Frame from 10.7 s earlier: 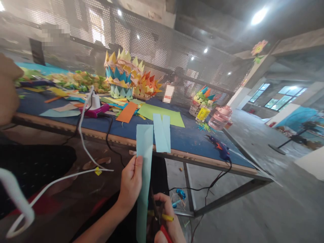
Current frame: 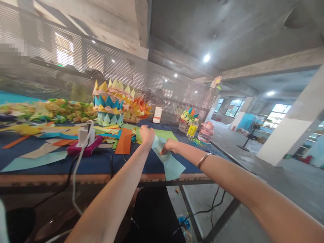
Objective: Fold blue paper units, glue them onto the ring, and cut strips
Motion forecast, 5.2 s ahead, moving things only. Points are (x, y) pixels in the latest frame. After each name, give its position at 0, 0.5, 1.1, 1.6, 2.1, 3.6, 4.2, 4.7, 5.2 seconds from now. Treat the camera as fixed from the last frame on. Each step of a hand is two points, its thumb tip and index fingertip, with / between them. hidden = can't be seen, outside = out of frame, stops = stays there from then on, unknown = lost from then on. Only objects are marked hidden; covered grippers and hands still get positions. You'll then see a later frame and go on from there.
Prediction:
light blue paper strip: (167, 158) (159, 136) (163, 151) (165, 154) (170, 156) (170, 157) (170, 157) (173, 164) (183, 141)
left hand: (151, 127)/(147, 126) (149, 119)/(148, 118) (155, 152)/(159, 137) (155, 153)/(153, 151) (152, 155)/(150, 152) (157, 157)/(152, 151) (157, 157)/(152, 152) (154, 162)/(151, 155) (177, 151)/(170, 151)

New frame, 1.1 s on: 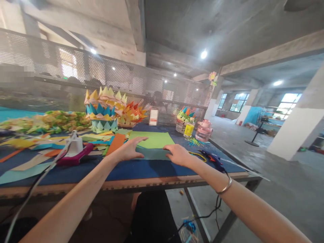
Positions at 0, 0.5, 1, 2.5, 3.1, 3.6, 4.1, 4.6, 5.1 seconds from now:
light blue paper strip: (153, 154) (155, 157) (160, 159) (159, 160) (159, 160) (161, 167) (173, 142) (163, 171) (163, 183)
left hand: (144, 155)/(149, 140) (142, 156)/(141, 155) (139, 159)/(138, 156) (142, 161)/(140, 155) (142, 161)/(139, 156) (138, 166)/(138, 159) (161, 153)/(157, 154) (164, 169)/(167, 162) (165, 180)/(169, 174)
right hand: (163, 155)/(163, 151) (169, 156)/(169, 153) (181, 158)/(181, 157) (181, 157)/(180, 153) (181, 159)/(180, 158) (188, 164)/(187, 163) (193, 152)/(190, 149) (182, 196)/(174, 189) (174, 200)/(176, 220)

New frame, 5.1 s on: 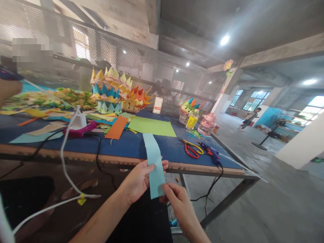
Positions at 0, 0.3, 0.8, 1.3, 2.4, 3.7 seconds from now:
light blue paper strip: (155, 165) (154, 165) (153, 165) (152, 163) (158, 138) (159, 144)
left hand: (157, 163)/(163, 159) (156, 168)/(162, 166) (156, 175)/(160, 176) (155, 177)/(155, 182) (159, 151)/(157, 154) (106, 139)/(105, 145)
right hand: (162, 181)/(162, 198) (159, 184)/(159, 198) (159, 185)/(158, 199) (157, 184)/(157, 197) (158, 128)/(158, 128) (163, 137)/(164, 134)

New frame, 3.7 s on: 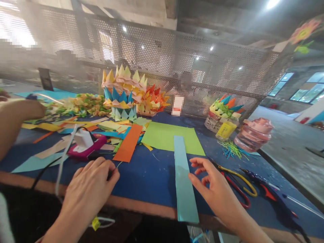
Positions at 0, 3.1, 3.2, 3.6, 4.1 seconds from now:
thin yellow-green paper sliver: (119, 165) (186, 219) stops
right hand: (191, 173)/(191, 164) (202, 213)/(202, 225) (202, 212)/(202, 224) (200, 214)/(201, 225) (199, 214)/(200, 224)

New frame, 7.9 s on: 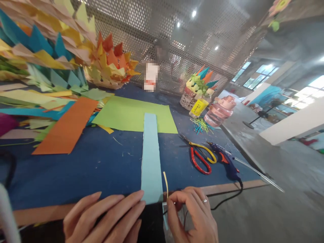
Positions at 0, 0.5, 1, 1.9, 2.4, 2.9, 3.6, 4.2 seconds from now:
thin yellow-green paper sliver: (166, 185) (159, 202) (156, 206) (149, 216) (158, 203) (157, 203) (146, 196) (157, 190)
right hand: (174, 199)/(172, 209) (168, 209)/(164, 224) (165, 218)/(163, 233) (172, 218)/(164, 215) (163, 208)/(164, 203) (166, 199)/(166, 208) (156, 184)/(158, 193) (155, 177)/(160, 182)

